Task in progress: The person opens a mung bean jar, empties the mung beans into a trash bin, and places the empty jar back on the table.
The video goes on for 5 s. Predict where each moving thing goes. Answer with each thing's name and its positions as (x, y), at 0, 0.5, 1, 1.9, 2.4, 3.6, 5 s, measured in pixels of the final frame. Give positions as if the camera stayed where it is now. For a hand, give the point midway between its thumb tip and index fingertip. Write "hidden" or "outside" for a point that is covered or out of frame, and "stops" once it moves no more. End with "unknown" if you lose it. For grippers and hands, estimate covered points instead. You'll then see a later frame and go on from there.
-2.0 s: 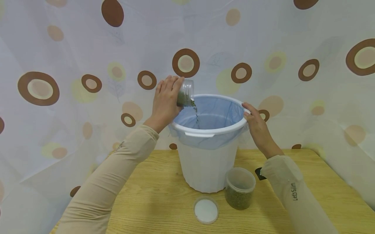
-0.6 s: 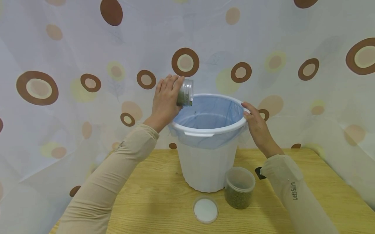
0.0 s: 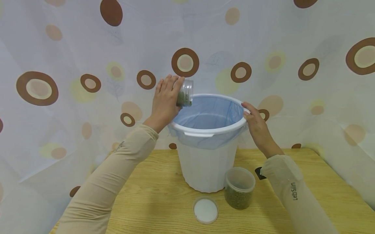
small clear plastic jar: (181, 92) (182, 92) (182, 93) (183, 94) (184, 94) (185, 95) (188, 97)

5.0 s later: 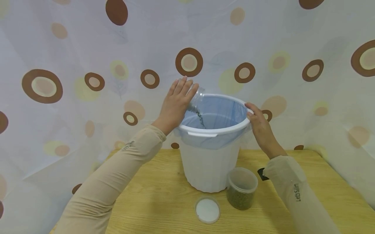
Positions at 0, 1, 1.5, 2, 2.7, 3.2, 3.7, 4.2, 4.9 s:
small clear plastic jar: (192, 97) (196, 99) (196, 98) (196, 98) (194, 97) (193, 97) (191, 83) (192, 97) (190, 96)

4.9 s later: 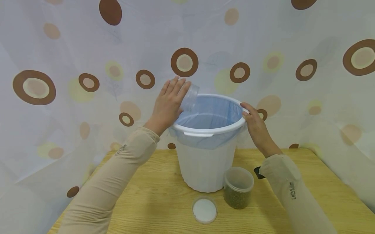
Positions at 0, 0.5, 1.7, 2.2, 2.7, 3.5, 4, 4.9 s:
small clear plastic jar: (185, 96) (183, 94) (180, 91) (177, 91) (171, 93) (159, 98) (154, 102) (144, 121)
left hand: (190, 97) (188, 95) (184, 93) (182, 93) (178, 95) (168, 98) (161, 102) (153, 122)

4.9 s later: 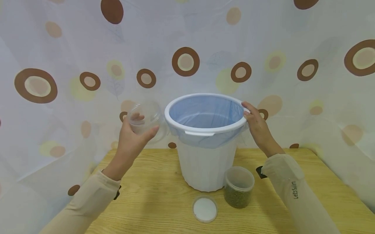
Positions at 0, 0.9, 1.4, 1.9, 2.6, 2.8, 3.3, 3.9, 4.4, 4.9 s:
small clear plastic jar: (145, 120) (158, 146) (162, 156) (167, 169) (173, 183) (173, 185) stops
left hand: (155, 121) (164, 144) (168, 153) (173, 165) (178, 177) (178, 181) (178, 183) (177, 178) (198, 187) (233, 193)
right hand: (246, 108) (246, 107) (245, 108) (246, 108) (246, 108) (246, 108) (246, 107) (253, 111) (256, 137) (256, 149)

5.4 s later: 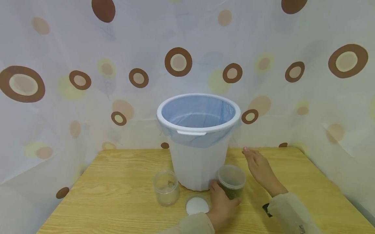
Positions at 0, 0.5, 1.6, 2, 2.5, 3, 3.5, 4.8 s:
larger lidded jar of mung beans: (231, 185) (233, 185) (227, 187) (222, 188) (219, 184) (218, 184) (215, 187) (216, 194)
left hand: (233, 186) (235, 184) (230, 184) (225, 185) (225, 181) (222, 182) (220, 186) (219, 190)
right hand: (246, 148) (246, 150) (237, 154) (226, 161) (220, 166) (219, 168) (216, 173) (218, 179)

